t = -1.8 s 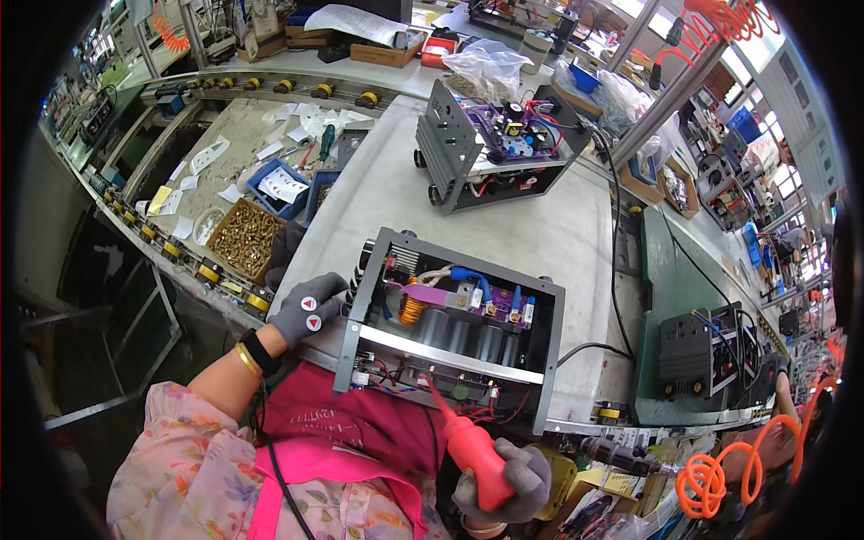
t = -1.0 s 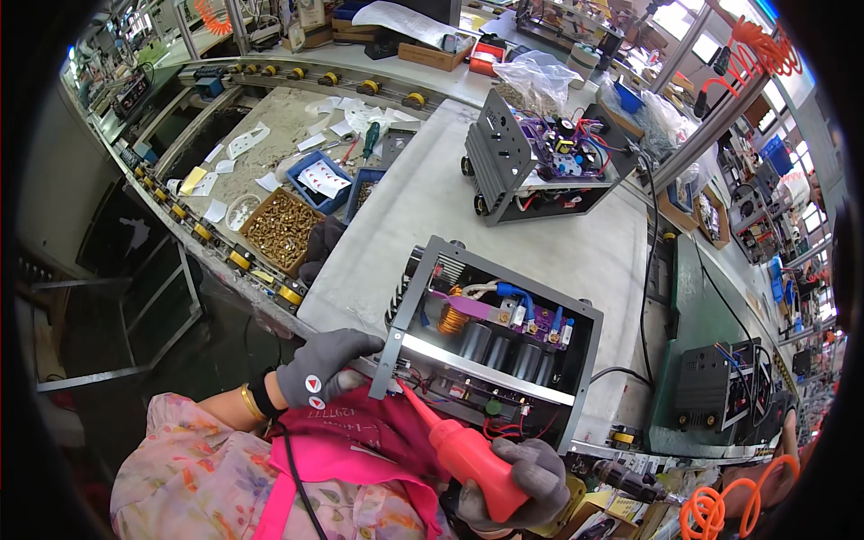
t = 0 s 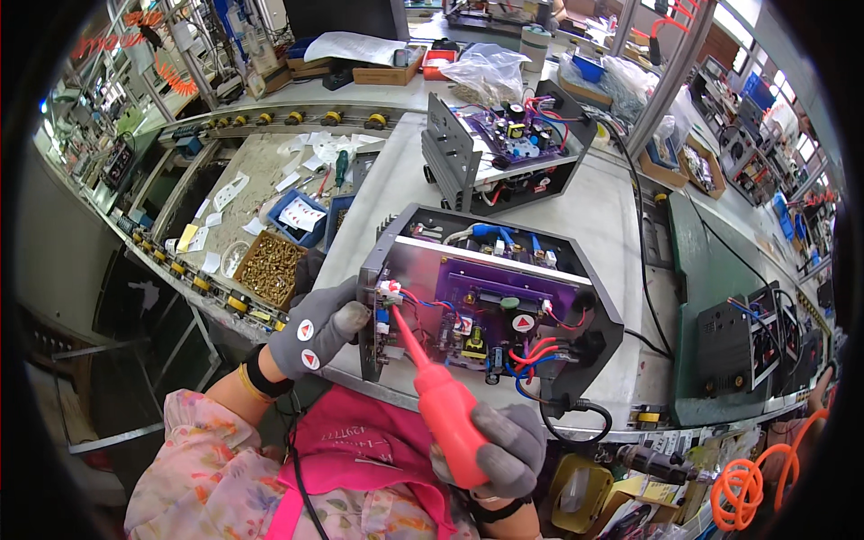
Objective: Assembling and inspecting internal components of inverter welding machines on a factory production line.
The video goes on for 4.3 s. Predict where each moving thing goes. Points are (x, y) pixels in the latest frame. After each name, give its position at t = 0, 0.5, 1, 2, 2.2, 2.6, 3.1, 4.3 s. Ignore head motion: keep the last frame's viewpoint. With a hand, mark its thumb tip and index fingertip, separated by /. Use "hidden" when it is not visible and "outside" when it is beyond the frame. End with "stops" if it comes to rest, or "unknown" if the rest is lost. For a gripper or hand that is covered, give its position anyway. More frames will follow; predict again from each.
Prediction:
gray inverter welder with purple circuit board: (486, 308) (485, 306) (487, 306) (484, 244) (482, 245) (485, 246) (477, 252) (477, 252)
red glue squeeze bottle: (448, 412) (442, 394) (461, 423) (477, 410) (451, 387) (470, 397) (639, 537) hidden
left hand: (363, 313)/(390, 296) (361, 310)/(387, 291) (366, 307)/(381, 301) (347, 224)/(388, 246) (348, 227)/(387, 246) (351, 227)/(384, 254) (354, 219)/(378, 251) (357, 149)/(371, 181)
right hand: (428, 446)/(481, 449) (431, 412)/(474, 410) (444, 451)/(511, 441) (459, 427)/(499, 425) (440, 400)/(468, 395) (456, 409)/(492, 401) outside/(643, 513) outside

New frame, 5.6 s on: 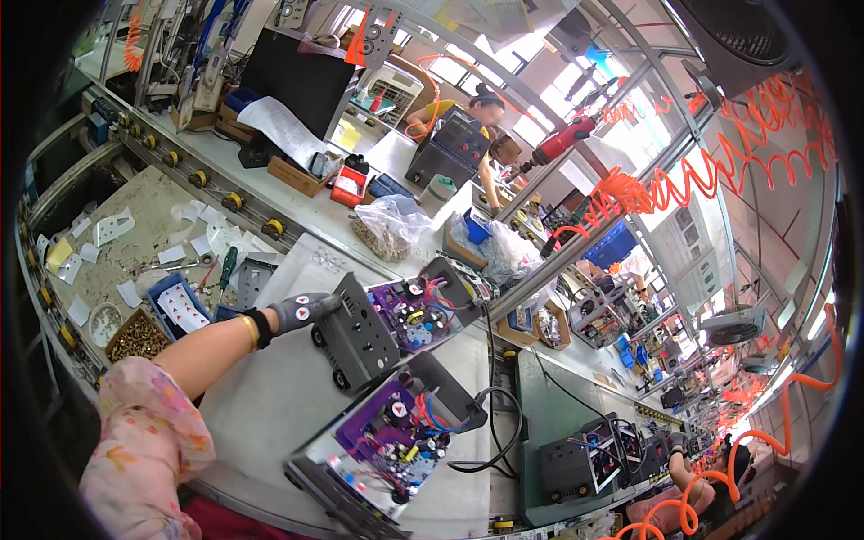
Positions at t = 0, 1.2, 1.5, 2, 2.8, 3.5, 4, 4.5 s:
gray inverter welder with purple circuit board: (389, 445) (431, 416) (429, 418) stops
gray inverter welder with purple circuit board: (394, 321) (323, 391) (320, 392) (326, 396) (345, 411) (341, 407) (339, 403) (336, 399)
left hand: (338, 299)/(338, 307) (325, 486)/(344, 488) (329, 482)/(340, 480) (325, 474)/(341, 477) (293, 453)/(306, 462) stops
right hand: (335, 517)/(354, 506) (458, 478)/(492, 463) (450, 478)/(475, 460) (438, 476)/(459, 456) outside outside outside outside

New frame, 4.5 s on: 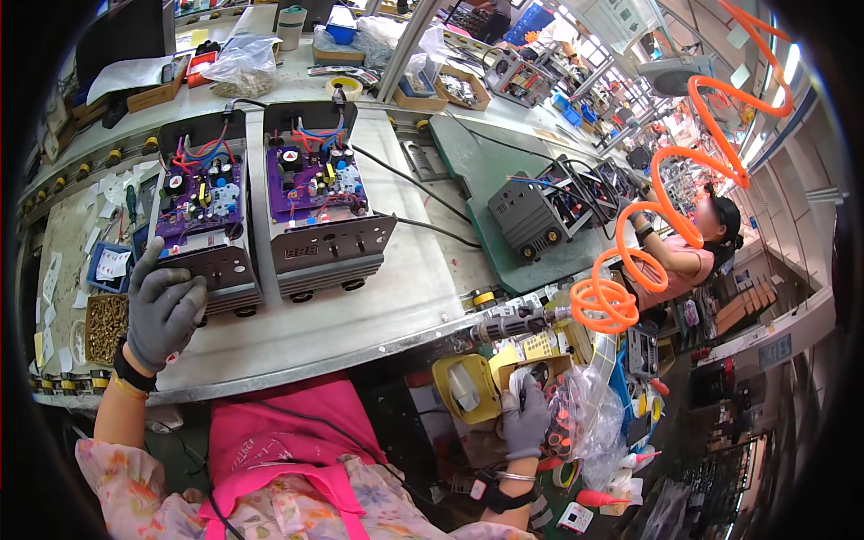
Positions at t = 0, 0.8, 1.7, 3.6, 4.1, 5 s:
red and white control panel sticker: (518, 383) (513, 392) (242, 336) (254, 375) (261, 376) (332, 315)
left hand: (198, 296)/(198, 291) (198, 296)/(196, 289) (259, 359)/(274, 360) (237, 363)/(256, 377) (248, 372)/(257, 368) (161, 373)/(164, 365)
right hand: (505, 394)/(526, 379) (523, 387)/(527, 374) (275, 376)/(271, 343) (272, 384)/(248, 342) (272, 380)/(249, 342) (368, 340)/(372, 317)

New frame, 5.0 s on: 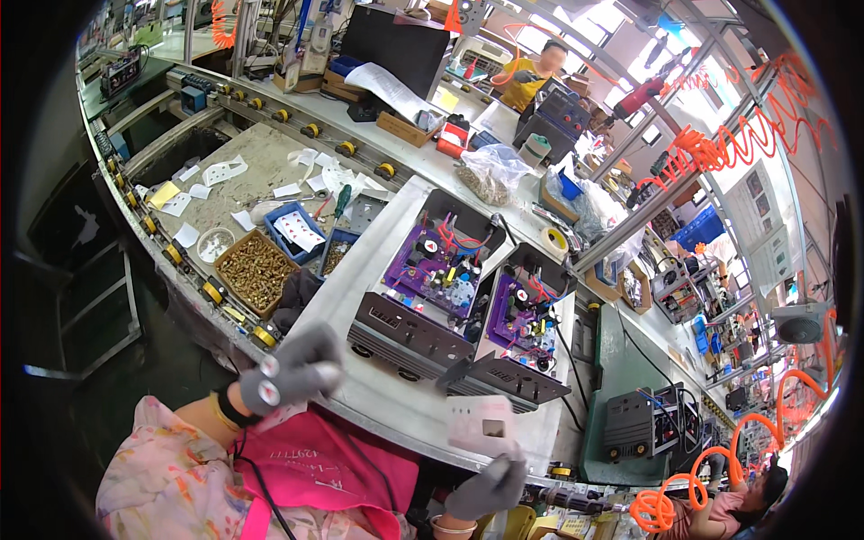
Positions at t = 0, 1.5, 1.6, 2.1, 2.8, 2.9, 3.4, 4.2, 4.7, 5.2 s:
red and white control panel sticker: (481, 424) (412, 340) (411, 341) (414, 340) (410, 334) (410, 333) (402, 325) (414, 329) stops
red and white control panel sticker: hidden hidden hidden hidden hidden hidden hidden outside outside (522, 530)
left hand: (334, 373)/(335, 366) (366, 322)/(359, 327) (366, 323)/(359, 328) (371, 320)/(367, 323) (369, 315)/(348, 311) (362, 308)/(343, 298) (343, 311)/(353, 288) (326, 315)/(335, 286) (346, 364)/(358, 333) (401, 447)/(417, 431)
right hand: (495, 456)/(508, 443) (456, 367)/(451, 367) (457, 367)/(451, 367) (461, 366)/(451, 367) (453, 358)/(457, 364) (450, 356)/(457, 369) (539, 507)/(553, 504) outside outside (535, 539)/outside

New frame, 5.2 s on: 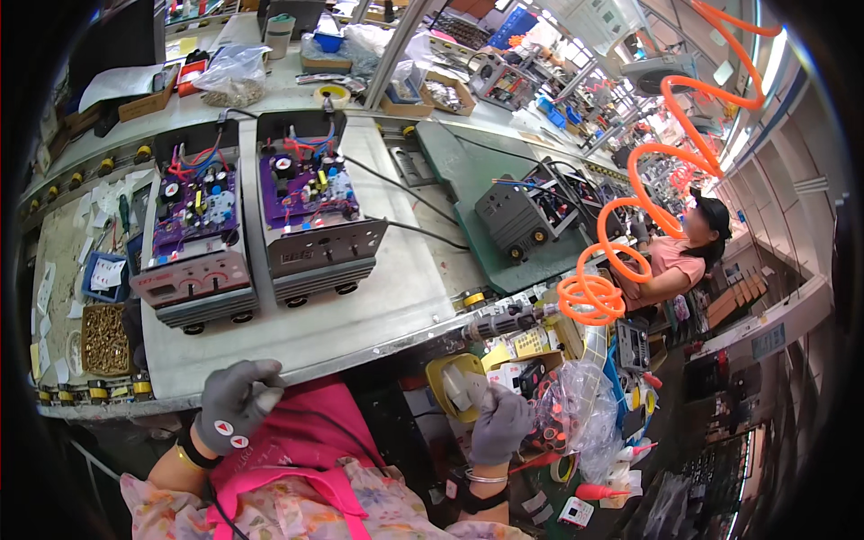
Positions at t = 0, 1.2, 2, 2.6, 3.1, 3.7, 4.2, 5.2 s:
red and white control panel sticker: (467, 389) (377, 379) (383, 389) (294, 360) (311, 345) (331, 312) (335, 256) (330, 256)
white sticker backing paper: hidden (361, 445) (363, 447) (277, 432) (268, 448) (279, 398) (302, 341) (301, 339)
left hand: (275, 395)/(273, 370) (357, 367)/(363, 387) (373, 383)/(385, 387) (271, 373)/(288, 370) (299, 391)/(284, 365) (287, 337)/(283, 327) (288, 277)/(282, 277) (284, 276)/(281, 276)
right hand: (488, 390)/(497, 389) (368, 402)/(381, 370) (382, 409)/(387, 381) (366, 350)/(356, 341) (379, 344)/(378, 335) (385, 309)/(375, 312) (388, 252)/(376, 258) (384, 250)/(373, 254)

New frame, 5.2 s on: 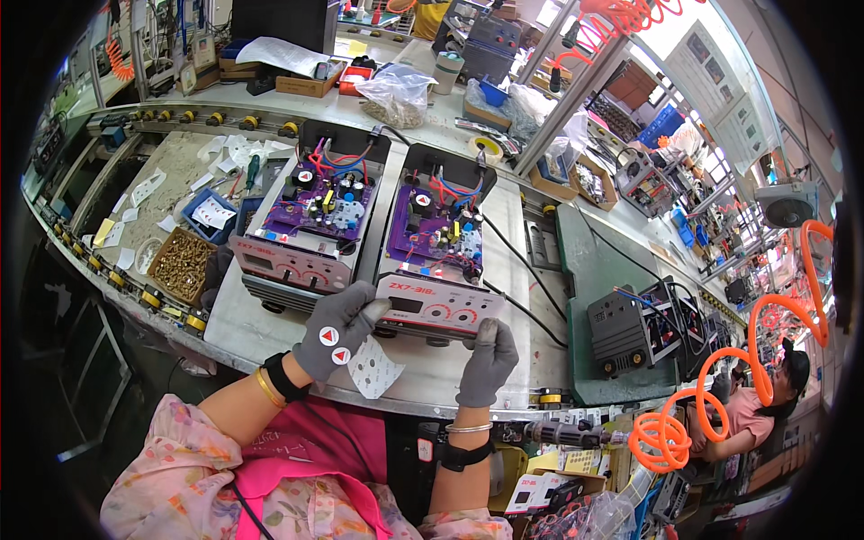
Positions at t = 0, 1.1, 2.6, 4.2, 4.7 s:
white sticker backing paper: (373, 369) (372, 368) (287, 430) (159, 347) hidden
left hand: (384, 305)/(381, 303) (386, 298)/(374, 303) (330, 390)/(334, 387) (148, 338)/(144, 335) (176, 392)/(167, 386)
right hand: (489, 321)/(477, 320) (489, 317)/(478, 317) (610, 528)/(613, 519) (483, 350)/(487, 338) (478, 356)/(484, 342)

